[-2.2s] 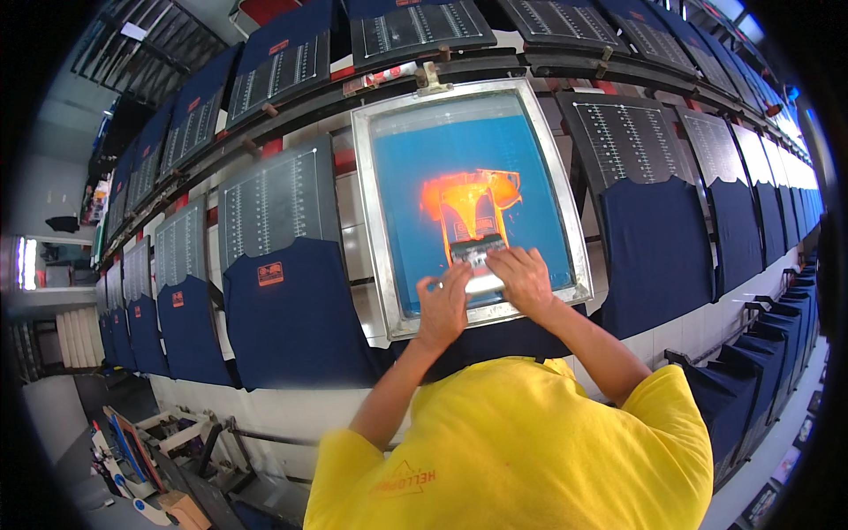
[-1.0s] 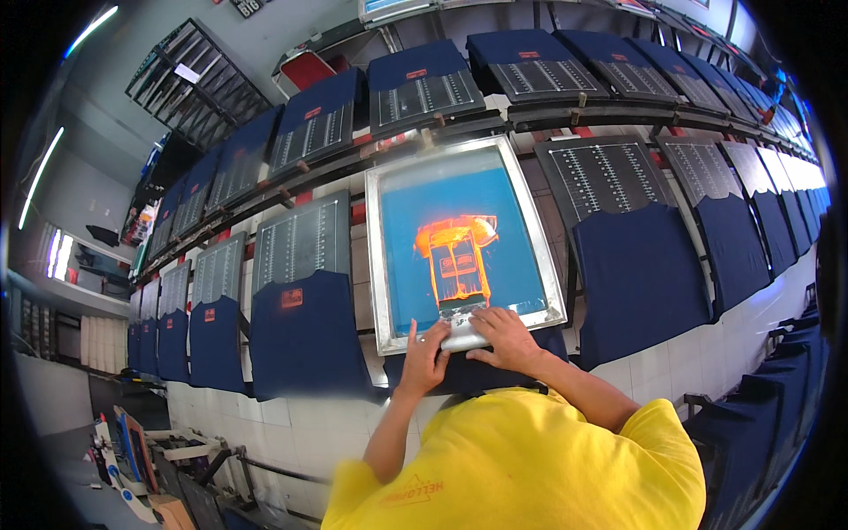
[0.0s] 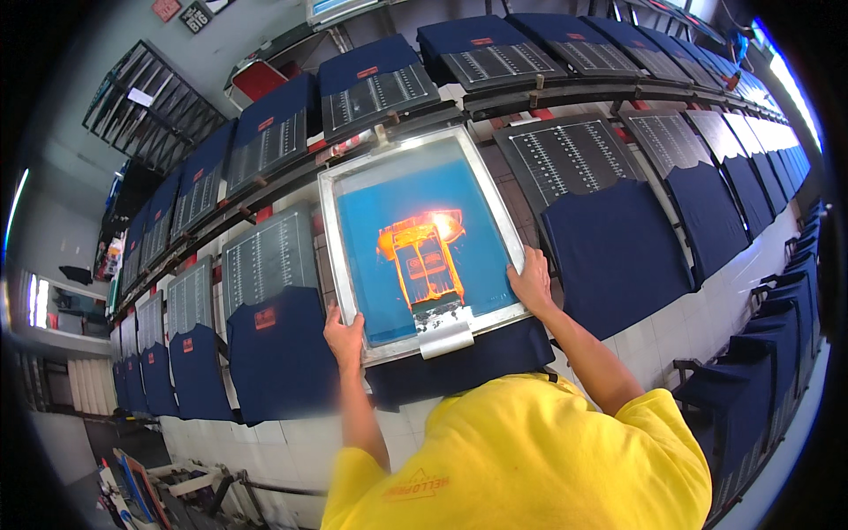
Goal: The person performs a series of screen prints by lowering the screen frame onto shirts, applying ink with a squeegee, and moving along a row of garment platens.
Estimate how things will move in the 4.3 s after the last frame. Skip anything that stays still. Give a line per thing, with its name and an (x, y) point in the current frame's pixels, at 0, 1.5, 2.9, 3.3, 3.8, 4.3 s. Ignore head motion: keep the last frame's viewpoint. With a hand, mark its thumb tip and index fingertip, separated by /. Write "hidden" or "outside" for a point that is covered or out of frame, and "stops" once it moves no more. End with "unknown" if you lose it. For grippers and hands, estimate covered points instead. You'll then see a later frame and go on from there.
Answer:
aluminum screen frame with blue mesh: (420, 244) (590, 197) (585, 192) stops
left hand: (358, 316)/(340, 305) (547, 265)/(531, 251) (547, 254)/(525, 242) (558, 253)/(529, 246) (570, 255)/(537, 244) (572, 256)/(537, 244)
right hand: (510, 268)/(524, 249) (651, 227)/(658, 211) (648, 215)/(654, 201) (657, 212)/(662, 200) (669, 211)/(672, 200) (671, 213)/(674, 201)

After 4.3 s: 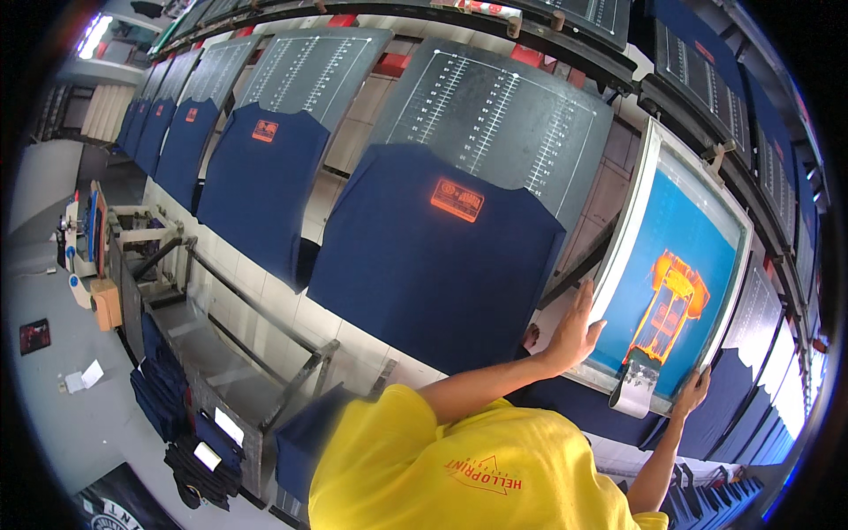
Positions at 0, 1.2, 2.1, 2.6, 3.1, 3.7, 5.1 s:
aluminum screen frame with blue mesh: (673, 274) (675, 289) (688, 315) (688, 315) (684, 308) (680, 303) (671, 288)
metal-handled squeegee: (636, 386) (636, 386) (636, 386) (645, 366) (694, 279) (659, 360) (630, 377)
left hand: (603, 322)/(587, 278) (590, 293)/(583, 268) (540, 330)/(543, 316) (599, 370)/(605, 379) (603, 375)/(601, 386) (601, 374)/(599, 387) (592, 380)/(594, 383)
right hand: (698, 370)/(709, 364) (696, 359)/(704, 349) (645, 394)/(662, 379) (647, 377)/(655, 363) (693, 296)/(699, 278) (657, 371)/(669, 361) (617, 396)/(634, 379)

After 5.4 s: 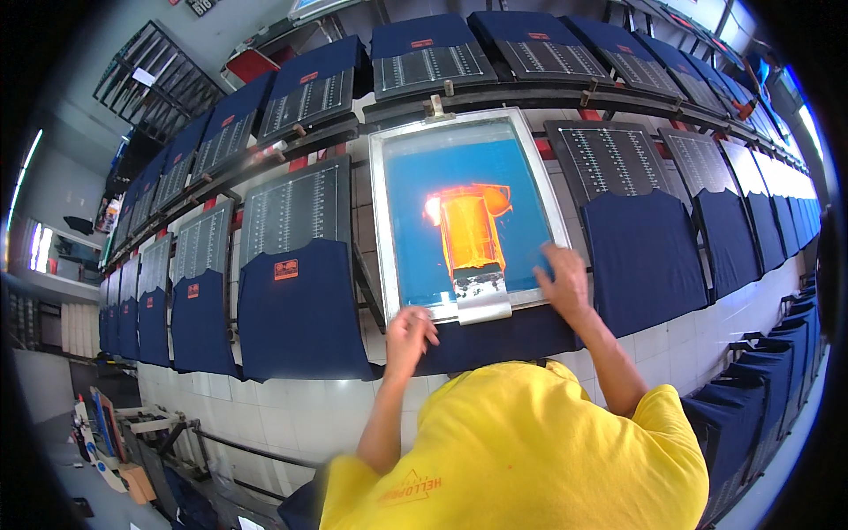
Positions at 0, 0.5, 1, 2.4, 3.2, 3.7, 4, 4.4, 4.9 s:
metal-handled squeegee: (481, 294) (481, 294) (481, 294) (469, 237) (466, 219) (473, 253) (477, 292) (473, 298) (473, 298)
left hand: (426, 317)/(430, 315) (396, 285)/(388, 277) (413, 295)/(401, 279) (445, 249)/(455, 225) (445, 221)/(450, 210) (446, 272)/(458, 248) (458, 319)/(466, 298) (439, 311)/(433, 289) (393, 278)/(369, 271)
right hand: (534, 276)/(544, 251) (553, 254)/(568, 242) (522, 293)/(527, 260) (486, 241)/(479, 228) (484, 220)/(478, 213) (491, 256)/(487, 248) (496, 307)/(488, 291) (505, 305)/(509, 275) (546, 253)/(561, 237)

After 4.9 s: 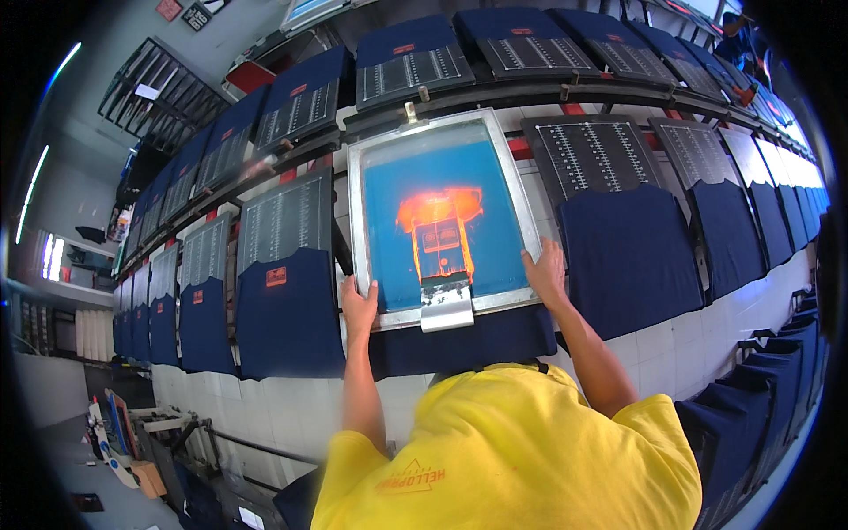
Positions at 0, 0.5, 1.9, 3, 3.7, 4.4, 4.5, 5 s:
aluminum screen frame with blue mesh: (441, 216) (440, 216) (611, 190) stops
metal-handled squeegee: (447, 302) (447, 302) (447, 302) (447, 302) (447, 302) (622, 234) (618, 209) (591, 177)
left hand: (374, 282)/(353, 276) (368, 282)/(355, 271) (559, 253)/(546, 242) (552, 251)/(540, 236) (586, 276)/(576, 266) (619, 282)/(629, 291) (619, 284)/(629, 295) (621, 287)/(627, 300)
right hand: (525, 255)/(542, 238) (527, 255)/(545, 237) (668, 230)/(676, 213) (660, 230)/(669, 216) (657, 266)/(654, 240) (646, 240)/(642, 225) (643, 220)/(639, 205) (620, 185)/(614, 175)

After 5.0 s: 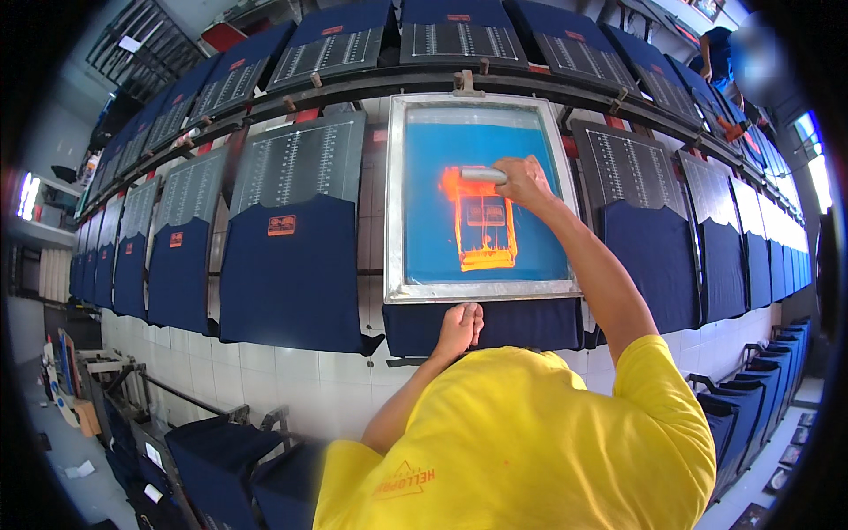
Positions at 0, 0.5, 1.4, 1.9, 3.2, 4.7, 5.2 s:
metal-handled squeegee: (482, 176) (488, 260) (484, 264) (483, 279) (482, 279) (482, 251) (483, 189)
left hand: (474, 302)/(482, 318) (471, 302)/(480, 318) (470, 300)/(474, 311) (456, 310)/(466, 321) (459, 304)/(462, 282) (465, 272)/(473, 252) (464, 186)/(469, 179)
right hand: (498, 188)/(493, 177) (508, 276)/(504, 258) (505, 279)/(499, 258) (495, 305)/(500, 275) (508, 313)/(499, 281) (503, 261)/(497, 248) (502, 193)/(499, 184)

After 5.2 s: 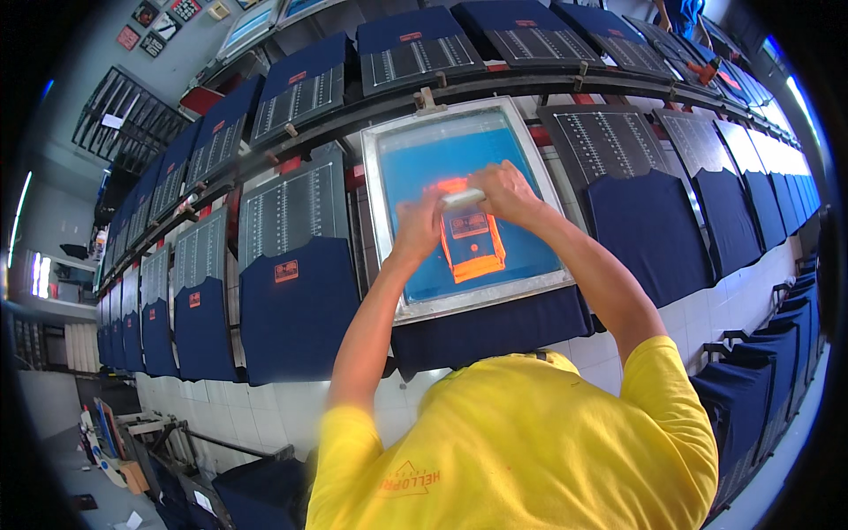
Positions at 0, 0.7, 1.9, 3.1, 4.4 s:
aluminum screen frame with blue mesh: (465, 204) (465, 204) (460, 203) (587, 192) (618, 178)
metal-handled squeegee: (462, 200) (475, 276) (659, 244) stops
left hand: (440, 202)/(445, 194) (459, 296)/(467, 276) (389, 283)/(373, 280) (525, 269)/(506, 250) (573, 236)/(559, 225)
right hand: (480, 199)/(475, 192) (500, 284)/(491, 271) (542, 245)/(557, 228) (649, 231)/(656, 214) (670, 214)/(675, 200)

